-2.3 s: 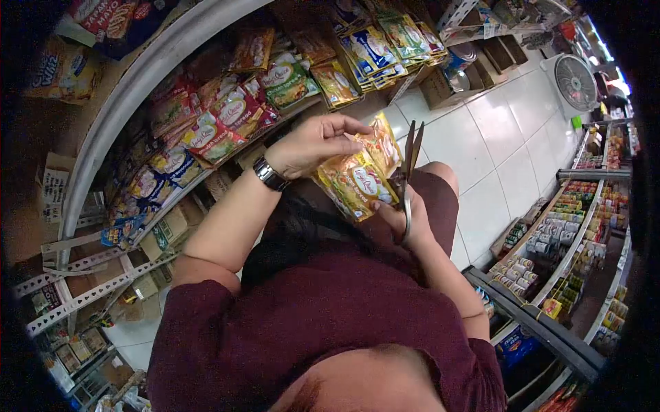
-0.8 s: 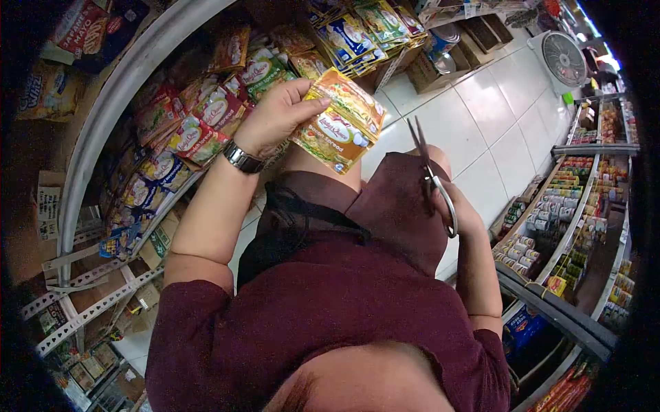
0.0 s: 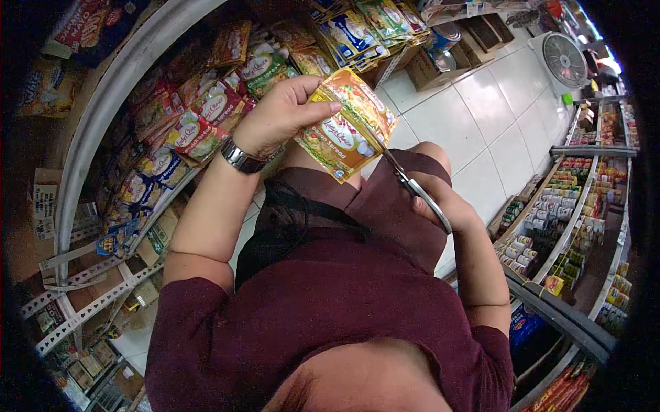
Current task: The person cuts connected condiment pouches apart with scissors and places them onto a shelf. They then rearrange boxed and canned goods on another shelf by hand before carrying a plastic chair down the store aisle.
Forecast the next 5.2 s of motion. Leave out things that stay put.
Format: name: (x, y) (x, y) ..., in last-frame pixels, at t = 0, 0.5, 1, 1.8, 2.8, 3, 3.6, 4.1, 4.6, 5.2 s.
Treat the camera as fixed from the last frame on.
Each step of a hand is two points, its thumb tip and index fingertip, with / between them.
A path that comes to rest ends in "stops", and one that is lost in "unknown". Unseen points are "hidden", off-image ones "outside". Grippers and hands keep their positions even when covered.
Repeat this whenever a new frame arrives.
metal scissors: (405, 179) (399, 178) (397, 174) (393, 173) (387, 171) (384, 171) (383, 174) (426, 157) (383, 144) (390, 143)
pair of yellow condiment pouches: (346, 124) (345, 126) (344, 129) (355, 133) (358, 139) (357, 138) (356, 145) (349, 149) (346, 174) (339, 163)
left hand: (338, 108)/(347, 100) (343, 111)/(353, 101) (338, 110)/(347, 87) (343, 126)/(366, 94) (346, 139)/(363, 106) (346, 139)/(363, 105) (344, 144)/(362, 112) (334, 145)/(348, 113) (348, 151)/(351, 128) (341, 147)/(348, 122)
right hand: (409, 204)/(403, 192) (398, 208)/(405, 196) (392, 205)/(399, 192) (395, 199)/(391, 192) (382, 202)/(389, 189) (388, 195)/(396, 193) (388, 193)/(392, 197) (413, 186)/(411, 167) (366, 166)/(373, 163) (356, 162)/(369, 165)

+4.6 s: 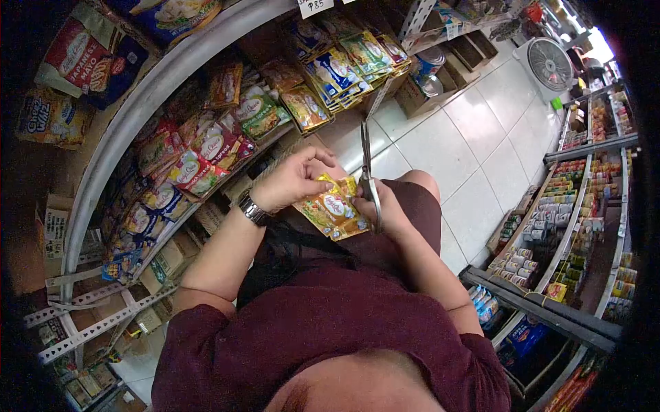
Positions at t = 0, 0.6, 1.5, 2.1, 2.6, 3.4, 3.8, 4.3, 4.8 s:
metal scissors: (367, 177) (374, 176) (379, 170) (378, 170) (380, 173) (396, 175) (392, 167) (396, 163) (398, 212)
pair of yellow condiment pouches: (334, 207) (328, 197) (284, 71) stops
strip of yellow condiment pouches: (224, 87) (224, 87) (227, 85) (228, 84) (225, 82) (322, 180) (319, 181) (322, 185) (309, 175)
left hand: (332, 187)/(335, 165) (327, 183)/(334, 159) (285, 43)/(286, 36) (230, 69)/(216, 52) (227, 87)/(200, 69) (277, 154)/(314, 154) (291, 171)/(282, 168) (330, 177)/(333, 159) (323, 146)/(326, 143)
right hand: (352, 199)/(359, 195) (343, 196)/(356, 198) (358, 181)/(362, 186) (356, 185)/(357, 187) (358, 185)/(361, 188) (363, 191)/(371, 183) (366, 188)/(377, 181) (367, 179)/(375, 172) (400, 221)/(397, 225)

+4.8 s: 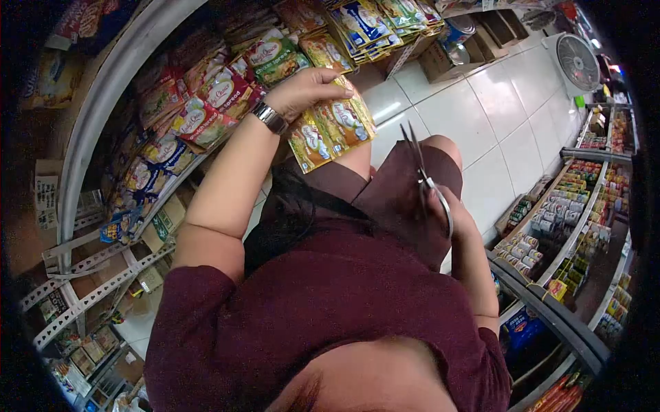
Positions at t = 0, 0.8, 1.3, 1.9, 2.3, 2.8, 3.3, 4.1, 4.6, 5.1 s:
metal scissors: (424, 177) (397, 175) (396, 172) (396, 172) (395, 172) (394, 169) (393, 173) (388, 172) (387, 168) (386, 166)
strip of yellow condiment pouches: (330, 126) (335, 131) (336, 131) (336, 131) (336, 131) (337, 135) (334, 139) (344, 142) stops
left hand: (348, 96)/(350, 93) (349, 96)/(354, 96) (351, 97)/(356, 96) (351, 98)/(355, 97) (350, 99)/(355, 99) (355, 104)/(361, 101) (347, 98)/(349, 90) (349, 121)/(374, 96) (354, 124)/(374, 97) (353, 125)/(375, 98)
right hand: (426, 187)/(420, 192) (396, 191)/(395, 196) (393, 190)/(391, 191) (392, 190)/(391, 188) (392, 190)/(395, 193) (386, 185)/(393, 189) (388, 188)/(398, 196) (384, 184)/(391, 190) (378, 181)/(386, 186) (382, 177)/(384, 184)

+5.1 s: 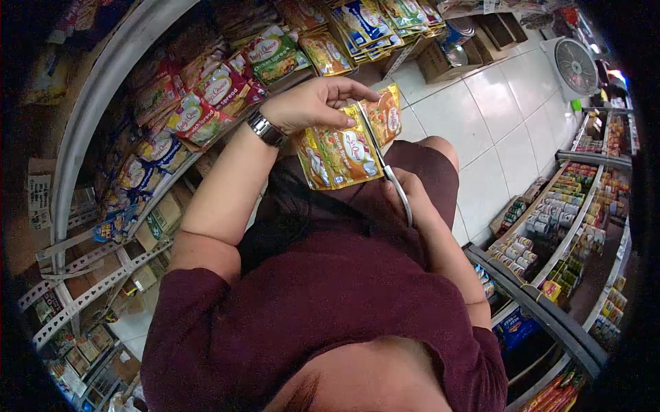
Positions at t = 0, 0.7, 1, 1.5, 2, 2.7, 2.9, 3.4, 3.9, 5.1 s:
metal scissors: (386, 168) (385, 161) (394, 153) (413, 154) (442, 154) (432, 167) (418, 189) (404, 173) (402, 171) (399, 174)
strip of yellow condiment pouches: (343, 147) (340, 151) (336, 150) (353, 159) (383, 150) (348, 107) (348, 110) stops
single yellow condiment pouch: hidden (387, 116) (384, 118) (331, 46) (323, 44) stops
left hand: (355, 126)/(377, 99) (358, 128)/(381, 100) (362, 121)/(380, 99) (321, 31)/(316, 29) (381, 90)/(372, 88) (344, 93)/(355, 80) (338, 90)/(352, 74) (347, 103)/(361, 81) (349, 101)/(362, 79) (343, 99)/(358, 77)
right hand: (383, 179)/(383, 186) (377, 178)/(374, 183) (369, 174)/(376, 162) (384, 179)/(386, 168) (403, 174)/(401, 160) (425, 181)/(419, 182) (420, 211)/(416, 204) (410, 199)/(402, 190) (407, 200)/(401, 189) (399, 201)/(402, 194)

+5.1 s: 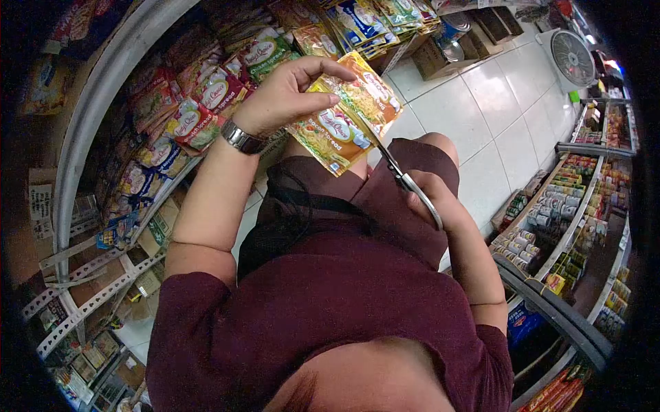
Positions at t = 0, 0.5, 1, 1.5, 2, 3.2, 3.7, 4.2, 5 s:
metal scissors: (398, 172) (396, 171) (393, 169) (389, 169) (390, 170) (431, 130) (400, 136) (418, 125) (414, 124)
strip of yellow condiment pouches: (344, 113) (348, 122) (351, 124) (355, 133) (357, 143) (352, 163) (350, 161) (351, 100) (304, 1)
left hand: (339, 99)/(353, 76) (338, 113)/(361, 84) (346, 120)/(369, 88) (354, 131)/(375, 97) (361, 135)/(380, 92) (355, 149)/(376, 115) (353, 136)/(366, 114) (350, 82)/(352, 58) outside
right hand: (398, 199)/(401, 191) (396, 199)/(401, 191) (389, 200)/(398, 190) (386, 192)/(401, 194) (384, 193)/(386, 183) (395, 151)/(402, 137) (371, 163)/(382, 156) (388, 131)/(386, 133) (399, 124)/(382, 135)

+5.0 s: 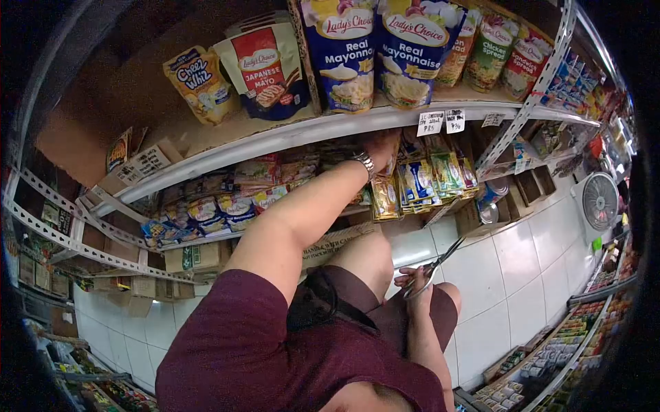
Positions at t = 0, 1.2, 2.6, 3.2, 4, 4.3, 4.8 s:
metal scissors: (431, 270) (438, 270) (545, 200) (588, 210) hidden hidden (427, 329)
left hand: (395, 145)/(395, 124) (392, 168)/(394, 152) (534, 168)/(517, 174) (553, 293)/(549, 298) unknown
right hand: (420, 267)/(406, 273) (425, 270)/(413, 274) (534, 195)/(541, 201) (596, 240)/(591, 232) unknown

